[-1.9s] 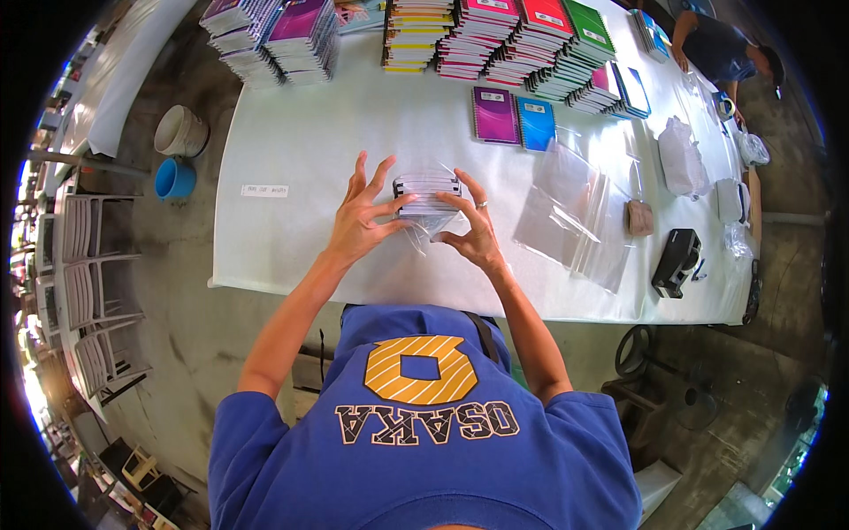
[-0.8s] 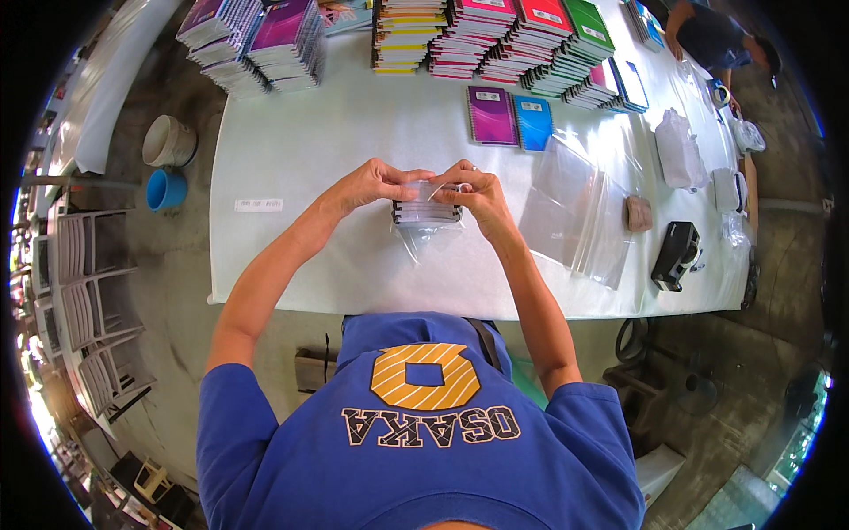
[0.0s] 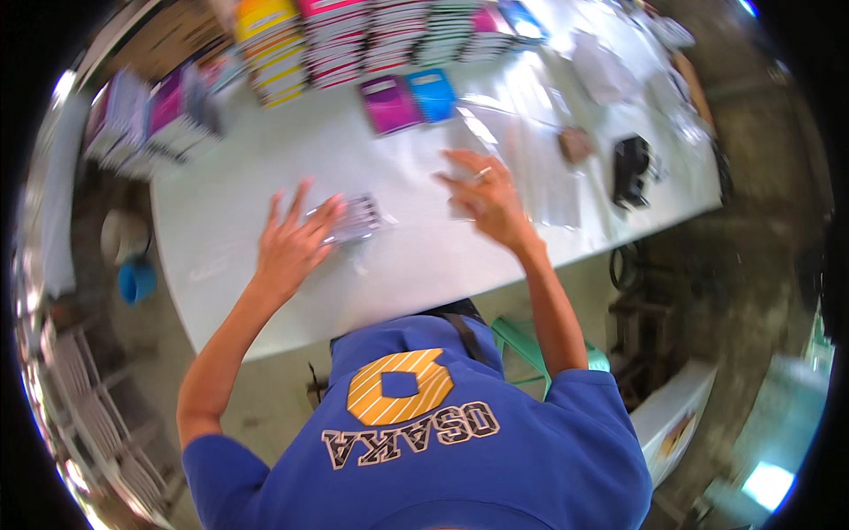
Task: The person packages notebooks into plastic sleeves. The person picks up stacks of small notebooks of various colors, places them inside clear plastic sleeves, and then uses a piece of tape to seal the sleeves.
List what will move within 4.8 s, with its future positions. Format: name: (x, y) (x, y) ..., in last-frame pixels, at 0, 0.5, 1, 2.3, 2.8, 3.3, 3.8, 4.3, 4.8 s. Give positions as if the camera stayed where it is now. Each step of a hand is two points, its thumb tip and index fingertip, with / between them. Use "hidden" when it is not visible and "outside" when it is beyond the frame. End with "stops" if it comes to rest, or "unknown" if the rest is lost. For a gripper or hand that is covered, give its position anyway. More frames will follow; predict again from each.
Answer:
plastic-wrapped notebook bundle: (348, 220) (352, 214) (355, 212) (371, 216) (387, 190) (369, 201) stops
left hand: (322, 250)/(341, 204) (295, 245)/(322, 196) (307, 239)/(330, 194) (376, 226)/(387, 158) (336, 218)/(310, 169) (326, 195)/(324, 151) (333, 236)/(321, 203) (358, 234)/(358, 205) (364, 229)/(366, 200)
right hand: (465, 197)/(439, 182) (649, 193)/(648, 193) (650, 219)/(657, 226) (348, 259)/(352, 264) (385, 218)/(393, 172) (416, 192)/(427, 197) (404, 227)/(394, 194) (387, 225)/(379, 200) (377, 194)/(370, 179)

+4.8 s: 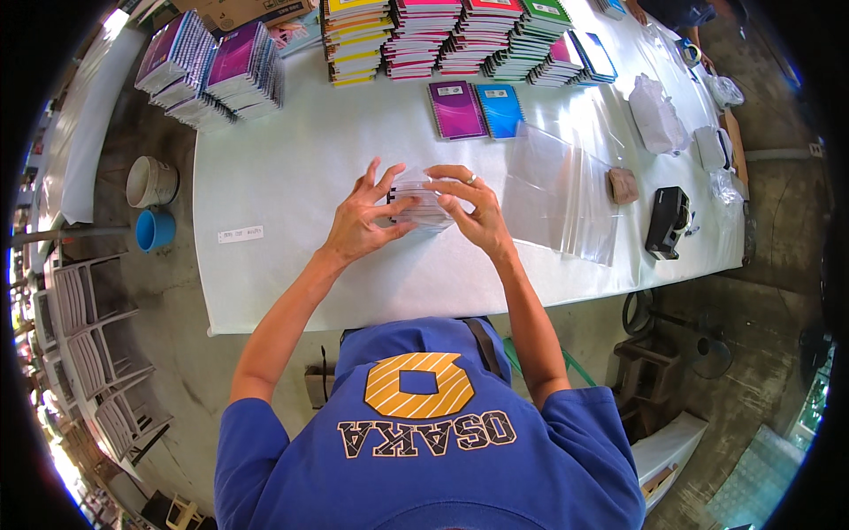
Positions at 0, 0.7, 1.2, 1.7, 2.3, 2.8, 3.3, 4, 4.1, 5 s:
plastic-wrapped notebook bundle: (421, 204) (420, 207) (420, 206) (421, 206) (421, 210) (419, 211) (404, 215) (408, 211) (410, 208) (434, 210)
left hand: (409, 232)/(417, 205) (398, 244)/(406, 205) (410, 243)/(415, 206) (408, 207)/(413, 190) (407, 202)/(428, 191) (385, 227)/(425, 194) (356, 219)/(404, 195) (367, 217)/(411, 192) (375, 219)/(418, 193) (425, 208)/(444, 185)
right hand: (433, 202)/(428, 186) (449, 241)/(452, 200) (432, 228)/(434, 209) (430, 209)/(436, 198) (432, 209)/(427, 196) (436, 234)/(421, 209) (681, 248)/(682, 251) (652, 274)/(651, 278) (603, 246)/(594, 249) (420, 230)/(417, 248)

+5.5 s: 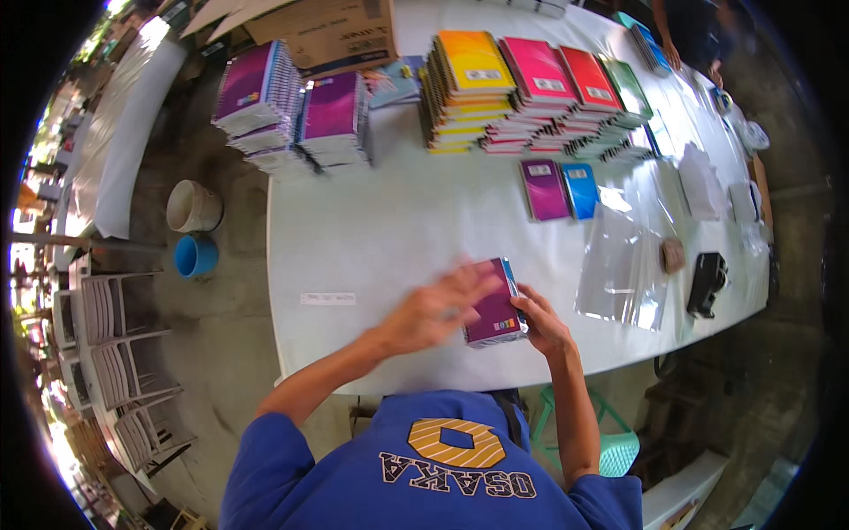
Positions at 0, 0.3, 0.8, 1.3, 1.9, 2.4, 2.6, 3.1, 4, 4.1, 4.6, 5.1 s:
plastic-wrapped notebook bundle: (492, 302) (347, 108) (329, 101) stops
brown stone paperweight: (671, 256) (671, 256) (671, 256) (669, 251) (675, 258) (656, 270) (656, 275) (678, 283) stops
left hand: (458, 317)/(480, 282) (170, 105)/(173, 96) (170, 152)/(158, 146) (622, 296)/(642, 276) (595, 322)/(621, 302) (590, 319)/(622, 305) (606, 313)/(623, 305) (603, 305)/(623, 299) (575, 311)/(593, 290) (580, 312)/(600, 290) unknown
right hand: (515, 290)/(503, 281) (385, 107)/(382, 93) (488, 214)/(484, 197) (658, 269)/(665, 253) (671, 274)/(683, 264) (659, 285)/(668, 262) (659, 290)/(669, 268) (662, 303)/(673, 290) (639, 338)/(646, 329) (635, 341)/(641, 333) (623, 394)/(628, 390) (604, 428)/(605, 428)

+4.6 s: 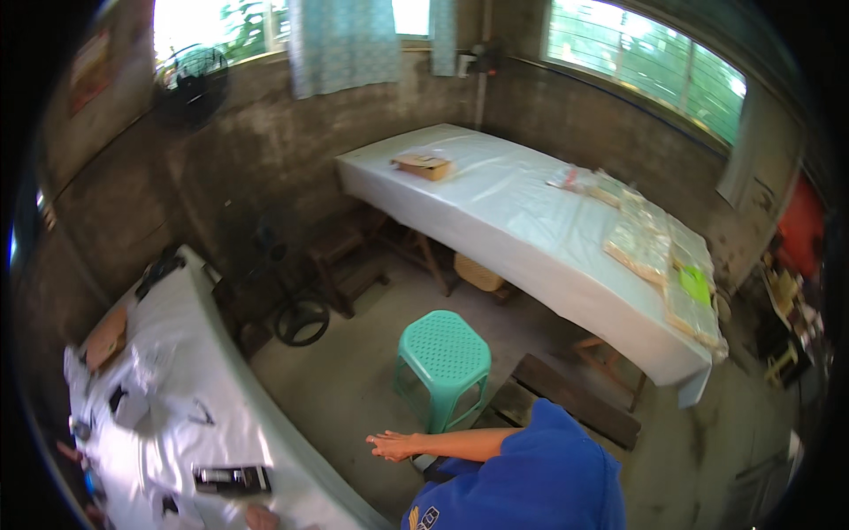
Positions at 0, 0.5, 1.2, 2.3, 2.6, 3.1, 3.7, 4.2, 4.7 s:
right hand: (389, 459)/(380, 454) (426, 419)/(425, 415) (433, 423)/(432, 417) (369, 440)/(365, 436) (338, 508)/(331, 509) outside (328, 528)/(335, 527) (298, 519)/(319, 522) outside

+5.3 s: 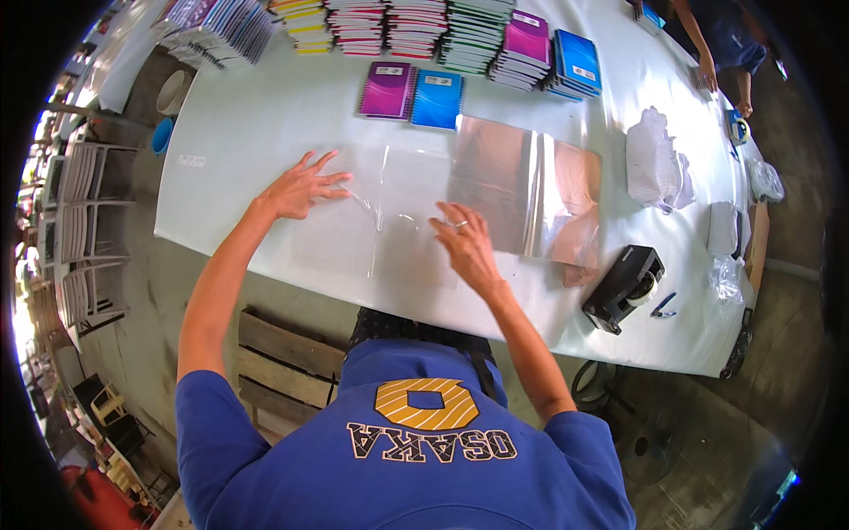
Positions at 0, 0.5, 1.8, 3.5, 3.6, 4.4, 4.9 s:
single clear plastic sleeve: (371, 212) (310, 171) (260, 145) stops
purple spiral notebook: (528, 36) (528, 36) (506, 69) (331, 99) (330, 93) (293, 101) (298, 84)
blue spiral notebook: (436, 99) (436, 99) (436, 99) (346, 145) (349, 165) (353, 115) (362, 90)
purple spiral notebook: (387, 90) (387, 90) (387, 90) (372, 72) (339, 115) (317, 123) (328, 101)
left hand: (313, 203)/(350, 192) (345, 214)/(360, 183) (453, 75)/(483, 92) (315, 99)/(345, 118) (317, 94)/(355, 109) (302, 123)/(318, 113) (320, 101)/(321, 89)
right hand: (444, 235)/(436, 219) (386, 202)/(377, 183) (516, 113)/(516, 101) (390, 113)/(382, 86) (356, 144)/(343, 116) (319, 180)/(342, 163) (397, 123)/(393, 110)

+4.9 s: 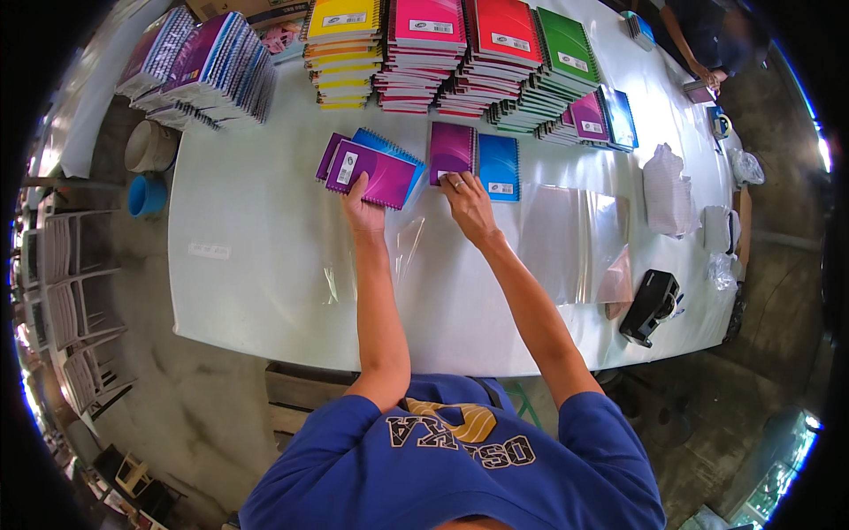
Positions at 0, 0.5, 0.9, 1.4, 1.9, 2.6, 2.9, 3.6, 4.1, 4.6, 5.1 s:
blue spiral notebook: (394, 151) (395, 151) (388, 163) (450, 203) (451, 229) (437, 225) (397, 213) (370, 206) (377, 207) (392, 269) (457, 251)
purple spiral notebook: (370, 174) (375, 175) (358, 182) (418, 190) (427, 201) (427, 218) (377, 205) (349, 201) (361, 201) (400, 221) (443, 245)
purple spiral notebook: (451, 152) (452, 202) (451, 209) (458, 224) stops
green spiral notebook: (566, 46) (566, 46) (566, 46) (568, 42) (458, 156) (452, 188) (424, 157) (391, 160) (397, 171) (433, 214) (494, 201)
red spiral notebook: (505, 28) (505, 28) (505, 28) (505, 28) (505, 28) (452, 136) (375, 136) (301, 134) (315, 145) (340, 162) (422, 120)
pink spiral notebook: (428, 19) (428, 19) (428, 19) (428, 19) (428, 19) (428, 19) (428, 10) (346, 135) (354, 140) (347, 143) (398, 140)
yellow spiral notebook: (344, 15) (344, 15) (344, 15) (344, 15) (344, 15) (344, 15) (344, 15) (344, 3) (352, 3) (384, 200) (443, 182)
left hand: (362, 174)/(354, 156) (369, 174)/(350, 163) (341, 181)/(336, 165) (396, 178)/(406, 161) (446, 149)/(453, 141) (369, 123)/(428, 127) (346, 136)/(370, 126) (309, 131)/(341, 122) (292, 131)/(348, 119) (307, 165)/(390, 158) (406, 151)/(444, 152)
right hand: (449, 193)/(443, 179) (463, 247)/(457, 232) (459, 247)/(454, 238) (564, 78)/(563, 57) (494, 188)/(483, 171) (498, 101)/(481, 96) (434, 51)/(424, 27) (354, 39)/(344, 20) (373, 25)/(354, 14) (400, 159)/(378, 160) (553, 85)/(540, 57)

